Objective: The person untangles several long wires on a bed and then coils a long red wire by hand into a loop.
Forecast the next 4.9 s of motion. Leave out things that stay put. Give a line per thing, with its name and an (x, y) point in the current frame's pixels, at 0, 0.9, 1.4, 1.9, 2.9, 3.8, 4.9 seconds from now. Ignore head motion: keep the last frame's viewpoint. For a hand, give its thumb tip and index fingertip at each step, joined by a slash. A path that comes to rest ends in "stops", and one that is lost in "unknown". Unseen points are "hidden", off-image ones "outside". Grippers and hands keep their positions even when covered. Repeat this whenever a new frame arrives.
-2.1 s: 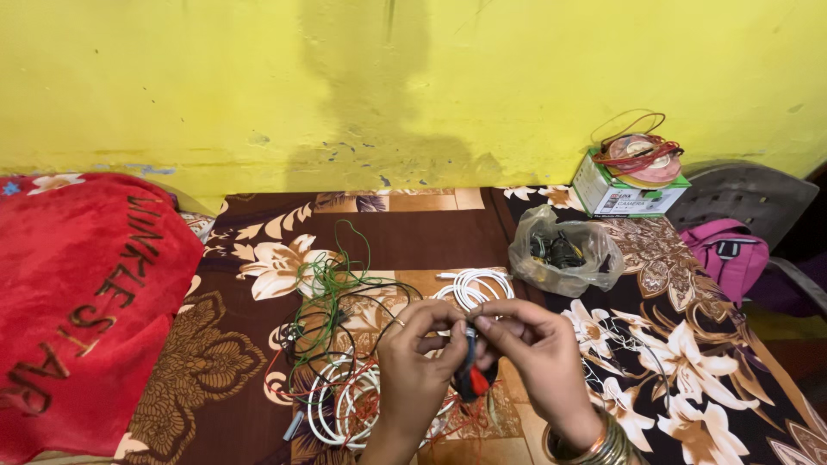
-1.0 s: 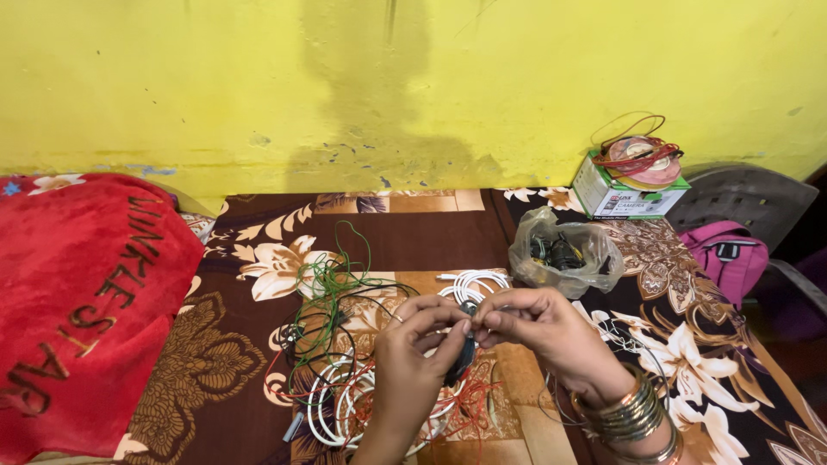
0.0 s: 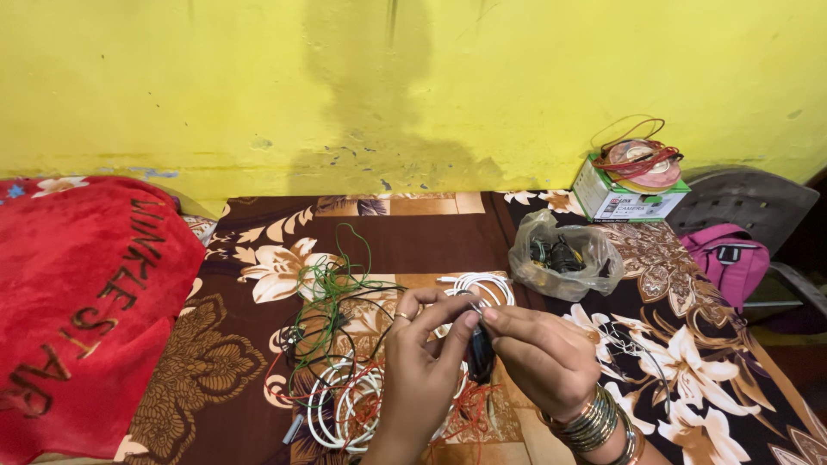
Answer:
dark coiled cable with red plug: (477, 344) (457, 347) (498, 312) (560, 260) (536, 257) stops
black power cord: (346, 327) (346, 327) (346, 327) (346, 327) (346, 327) (362, 345) (390, 311)
tangled green wire: (331, 291) (331, 291) (331, 291) (331, 291) (331, 291) (326, 296) (267, 293)
left hand: (473, 315)/(477, 300) (440, 317)/(433, 326) (486, 306)/(486, 299) (530, 264)/(537, 249) (481, 305)/(491, 291) (329, 364)/(336, 343) (359, 342)/(343, 290)
right hand: (494, 335)/(497, 333) (482, 351)/(474, 331) (503, 334)/(513, 304) (573, 278)/(596, 264) (508, 285)/(506, 272) (381, 397)/(361, 373) (446, 267)/(428, 276)

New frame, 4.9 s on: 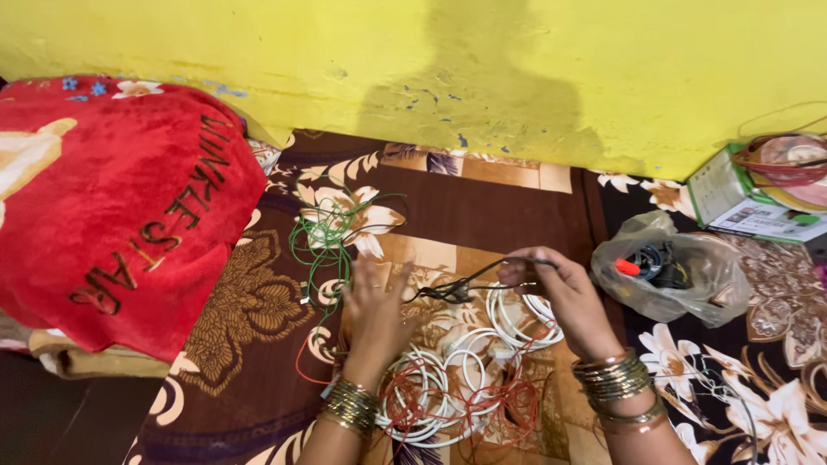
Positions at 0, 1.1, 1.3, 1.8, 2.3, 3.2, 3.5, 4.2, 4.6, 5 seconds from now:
black power cord: (459, 287) (481, 306) (497, 321) (489, 327) (529, 309) (561, 377) (608, 350) (606, 350) (601, 373) (681, 301)
left hand: (418, 310)/(411, 252) (477, 278)/(487, 288) (485, 289)/(508, 298) (466, 278)/(473, 284) (437, 261)/(451, 288) (536, 314)/(543, 321) (584, 402)/(585, 392) (579, 432)/(605, 420) (569, 295)/(573, 287) (578, 378)/(587, 398)
right hand: (539, 255)/(511, 259) (615, 327)/(597, 304) (599, 317)/(595, 300) (590, 329)/(560, 320) (654, 306)/(627, 275) (652, 361)/(603, 292) (685, 307)/(694, 241) (621, 295)/(615, 245) (635, 372)/(550, 332) (812, 286)/(746, 234)

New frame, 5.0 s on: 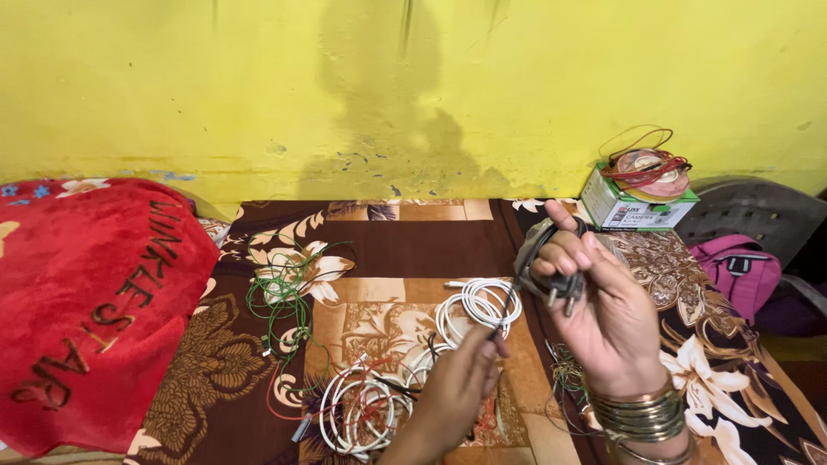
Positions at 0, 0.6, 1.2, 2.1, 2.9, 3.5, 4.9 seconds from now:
black power cord: (545, 267) (529, 288) (495, 324) (555, 276) (547, 286) (556, 277) (555, 288)
left hand: (491, 343)/(505, 362) (514, 353)/(497, 343) (469, 283)/(461, 281) (502, 378)/(518, 361) (483, 318)/(478, 324) (488, 347)/(503, 328) (475, 315)/(474, 291)
right hand: (595, 231)/(555, 207) (529, 266)/(511, 232) (520, 308)/(472, 333) (578, 239)/(560, 230) (597, 266)/(596, 253) (578, 237)/(566, 238) (609, 256)/(608, 255)

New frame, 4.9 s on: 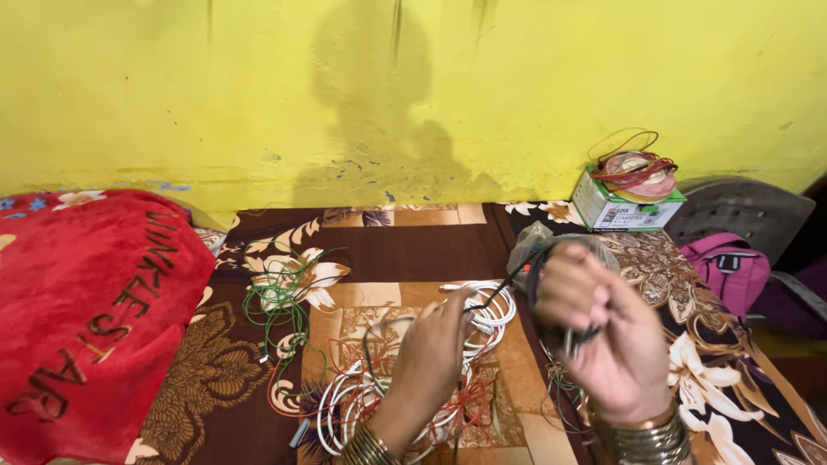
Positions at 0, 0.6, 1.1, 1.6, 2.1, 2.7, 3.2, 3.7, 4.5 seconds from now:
black power cord: (543, 292) (539, 295) (512, 337) (574, 291) (528, 328) (559, 298) (538, 306) (500, 336) (474, 363)
left hand: (467, 321)/(465, 297) (487, 360)/(490, 340) (481, 280)/(488, 271) (505, 387)/(511, 379) (516, 350)/(503, 325) (502, 333)/(516, 302) (516, 418)/(509, 383) (506, 347)/(474, 304) (466, 338)/(466, 331)
right hand: (592, 259)/(590, 258) (548, 267)/(530, 270) (537, 304)/(493, 329) (600, 250)/(577, 243) (523, 297)/(497, 300) (613, 257)/(595, 265) (569, 266)/(541, 268) (529, 306)/(477, 331) (479, 364)/(460, 332)

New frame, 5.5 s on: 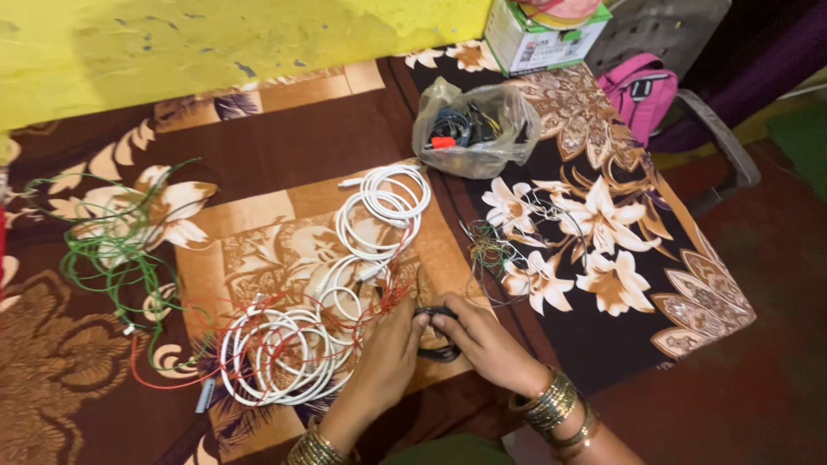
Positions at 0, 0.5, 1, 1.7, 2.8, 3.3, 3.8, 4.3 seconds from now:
black power cord: (437, 333) (378, 290) (358, 292) (360, 302) (359, 308) (368, 305) (363, 310) (360, 311)
bunch of thin wire ties: (517, 235) (503, 238) (501, 237) (534, 237) (536, 225) stops
thin grey wire tie: hidden hidden hidden hidden (481, 245) (459, 257) (580, 136) (724, 69)
left hand: (424, 316)/(417, 319) (349, 286)/(365, 303) (328, 292)/(347, 310) (331, 300)/(350, 320) (330, 307)/(349, 326) (340, 302)/(356, 323) (335, 306)/(353, 325) (331, 310)/(351, 325)
right hand: (436, 319)/(439, 317) (525, 260)/(522, 258) (523, 246)/(519, 242) (569, 246)/(572, 240) (477, 263)/(479, 262) (473, 259)/(469, 248) (624, 143)/(628, 129) (739, 134)/(742, 114)

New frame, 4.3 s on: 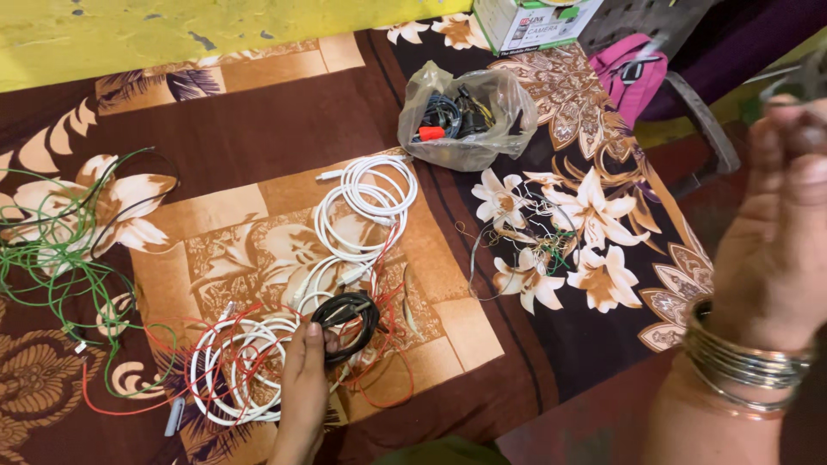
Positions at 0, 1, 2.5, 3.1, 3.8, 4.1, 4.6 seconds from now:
thin grey wire tie: (786, 80) (472, 287) hidden hidden hidden hidden hidden
right hand: (793, 159)/(800, 135) (534, 275)/(538, 270) (587, 257)/(589, 244) (585, 252)/(582, 244) (589, 265)/(605, 236) (572, 272)/(571, 257) (551, 260)/(550, 262)

